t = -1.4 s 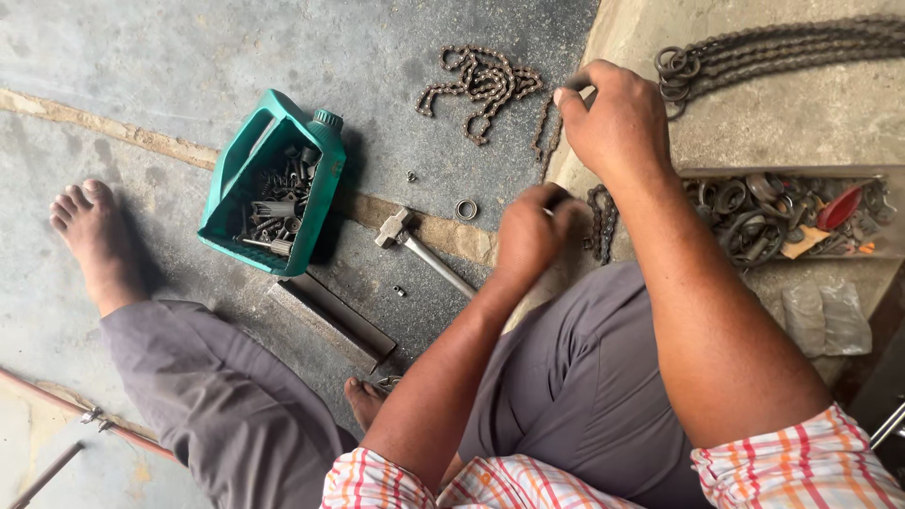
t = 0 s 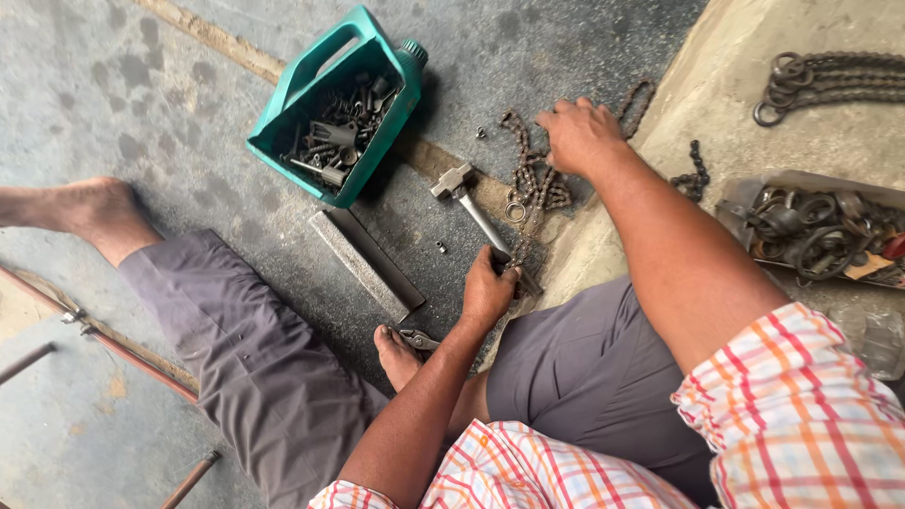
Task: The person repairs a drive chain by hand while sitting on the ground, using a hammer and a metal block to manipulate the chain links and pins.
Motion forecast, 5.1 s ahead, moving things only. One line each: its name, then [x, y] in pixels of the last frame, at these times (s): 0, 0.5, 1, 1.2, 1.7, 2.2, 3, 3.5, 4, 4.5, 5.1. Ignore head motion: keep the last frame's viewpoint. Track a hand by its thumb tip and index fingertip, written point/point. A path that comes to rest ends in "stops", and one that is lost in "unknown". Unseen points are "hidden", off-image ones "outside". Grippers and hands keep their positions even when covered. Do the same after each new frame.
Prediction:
long rusty drive chain: [534, 181] [531, 167] [491, 154] [488, 191] [465, 265] [500, 228] [447, 255] [417, 244] [417, 240] [418, 223] [410, 216]
left hand: [517, 271]/[505, 263] [515, 275]/[503, 265] [524, 297]/[514, 282] [483, 285]/[472, 262] [443, 279]/[437, 253] [444, 279]/[434, 269] [325, 301]/[319, 305] [346, 284]/[343, 286] [342, 283]/[344, 281] [326, 269]/[336, 275] [268, 260]/[317, 259]
right hand: [551, 156]/[545, 122] [558, 114]/[574, 98] [500, 98]/[500, 77] [495, 149]/[489, 123] [444, 253]/[415, 242] [596, 89]/[566, 126] [678, 68]/[625, 94] [503, 123]/[489, 128] [514, 113]/[488, 115] [544, 92]/[526, 98] [539, 85]/[526, 89]

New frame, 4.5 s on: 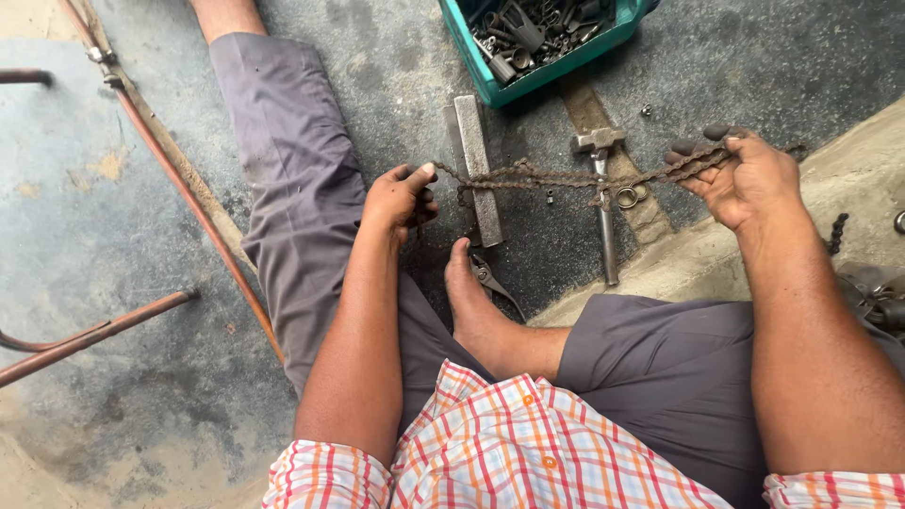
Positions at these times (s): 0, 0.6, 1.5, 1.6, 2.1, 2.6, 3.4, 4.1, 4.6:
long rusty drive chain: [552, 180] [551, 169] [559, 161] [555, 161] [549, 164] [543, 160] [552, 171] [557, 162] [561, 165]
left hand: [433, 170]/[432, 180] [382, 125]/[420, 154] [339, 109]/[406, 119] [338, 105]/[404, 113] [340, 115]/[406, 120] [337, 118]/[405, 116] [403, 149]/[404, 129] [478, 165]/[468, 141] [505, 176]/[491, 172]
right hand: [736, 136]/[715, 132] [741, 128]/[724, 125] [753, 138]/[735, 127] [748, 134]/[729, 125] [731, 130]/[702, 127] [725, 136]/[703, 132] [744, 129]/[733, 148] [706, 138]/[702, 131] [713, 125]/[704, 122]

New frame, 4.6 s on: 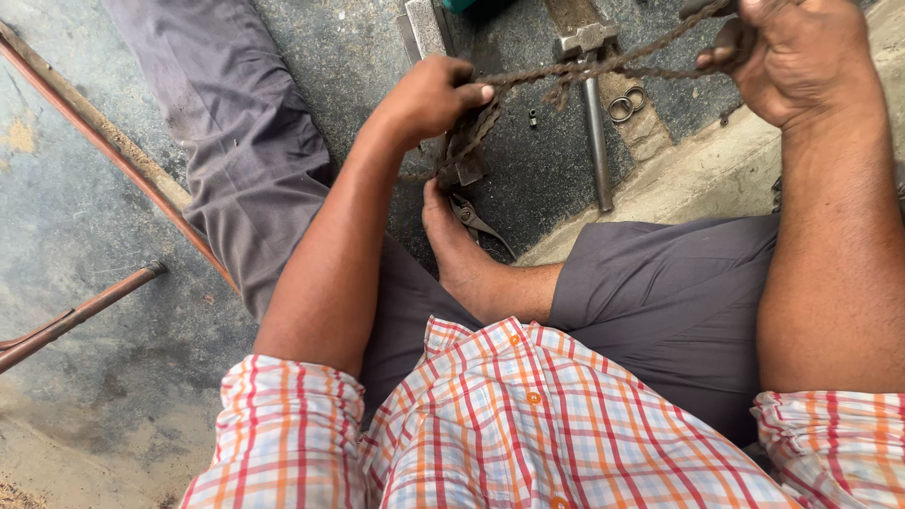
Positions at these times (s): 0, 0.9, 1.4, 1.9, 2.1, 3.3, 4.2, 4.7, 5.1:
long rusty drive chain: [552, 73] [473, 93] [485, 95] [494, 103] [488, 102] [323, 133] [316, 103] [336, 104] [365, 123]
left hand: [488, 97]/[472, 94] [445, 96]/[454, 109] [351, 76]/[362, 84] [353, 91]/[359, 97] [369, 97]/[354, 98] outside/[230, 3] [206, 16]/[205, 5] [244, 70]/[238, 63] [322, 171]/[324, 167]
right hand: outside [466, 69]/[483, 56] [540, 84]/[539, 72] [599, 81]/[596, 63] [572, 81]/[570, 66] [333, 139]/[324, 114] [344, 77]/[334, 49] [349, 62]/[356, 44] [436, 113]/[434, 112]

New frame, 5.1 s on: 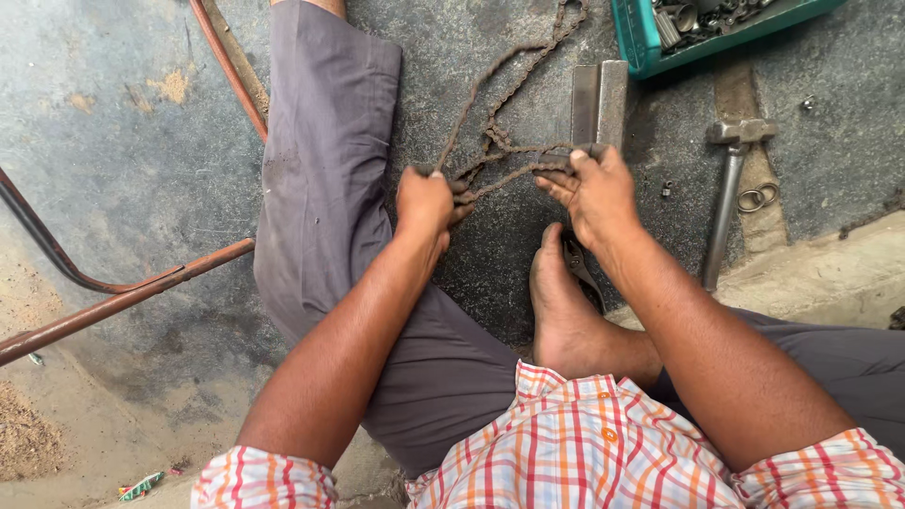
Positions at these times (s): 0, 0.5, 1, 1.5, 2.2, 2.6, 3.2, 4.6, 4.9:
long rusty drive chain: [498, 139] [496, 149] [552, 152] [585, 153] [570, 144] [539, 136] [514, 188] [518, 149] [527, 149]
left hand: [437, 170]/[437, 165] [437, 181]/[425, 175] [449, 183]/[448, 182] [529, 102]/[553, 58] [572, 210]/[553, 173] [519, 166]/[520, 151] [494, 117]/[509, 69] [481, 153]/[480, 141] [489, 145]/[477, 135]
right hand: [576, 152]/[572, 149] [511, 166]/[536, 156] [665, 127]/[671, 122] [711, 143]/[702, 144] [701, 68]/[687, 79] [600, 60]/[599, 64] [508, 160]/[513, 149] [560, 174]/[561, 166] [569, 194]/[571, 185]

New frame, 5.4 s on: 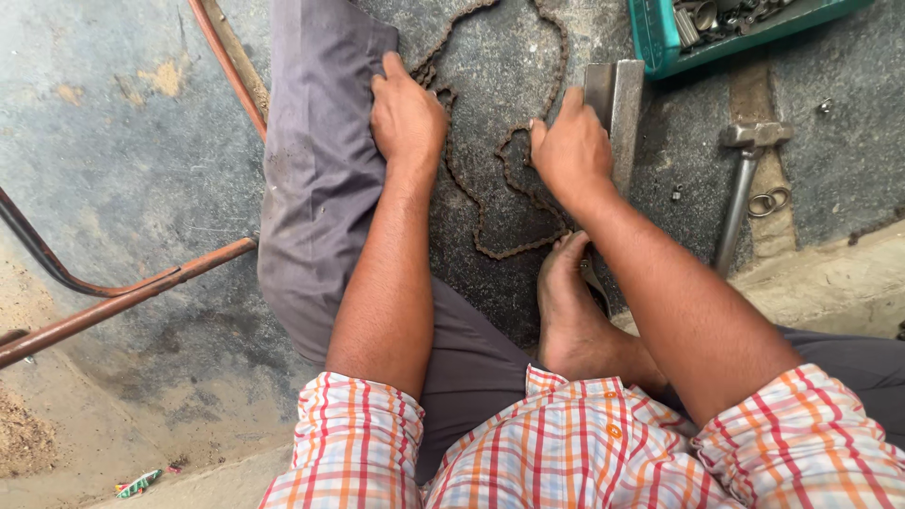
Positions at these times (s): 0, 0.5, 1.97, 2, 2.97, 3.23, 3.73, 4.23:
long rusty drive chain: [502, 141] [488, 138] [506, 160] [505, 164] [521, 142] [537, 141] [477, 156] [496, 114]
left hand: [418, 93]/[394, 65] [440, 79]/[431, 81] [550, 90]/[523, 43] [545, 87]/[523, 40] [525, 144]/[551, 93] [584, 179]/[652, 114] [473, 24]/[481, 4] outside
right hand: [538, 126]/[570, 108] [512, 77]/[515, 55] [520, 229]/[527, 213] [519, 233]/[525, 217] [488, 175]/[499, 120] [475, 170]/[479, 139] [492, 265]/[482, 260] [508, 202]/[503, 203]

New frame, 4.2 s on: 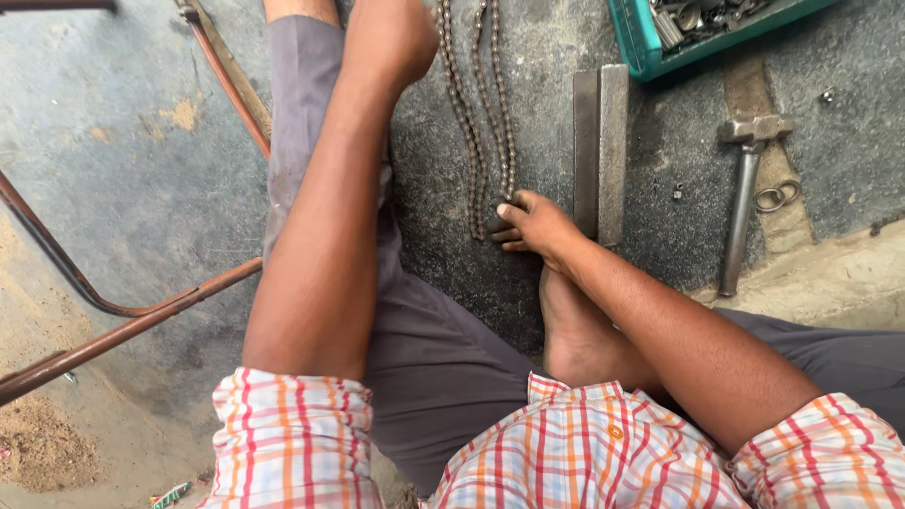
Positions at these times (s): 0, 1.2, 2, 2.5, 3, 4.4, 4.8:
long rusty drive chain: [484, 120] [475, 133] [477, 117] [479, 109] [514, 95] [548, 197] [543, 202]
left hand: [429, 3]/[419, 8] [422, 122]/[418, 105] [475, 162]/[448, 150] [447, 150]/[433, 134] [506, 126]/[512, 113] [590, 180]/[585, 170] [586, 185]/[584, 176]
right hand: [504, 206]/[499, 207] [517, 226]/[521, 213] [510, 156]/[527, 143] [523, 149]/[538, 141] [595, 75]/[602, 59] [661, 175]/[662, 165] [668, 211]/[691, 201]

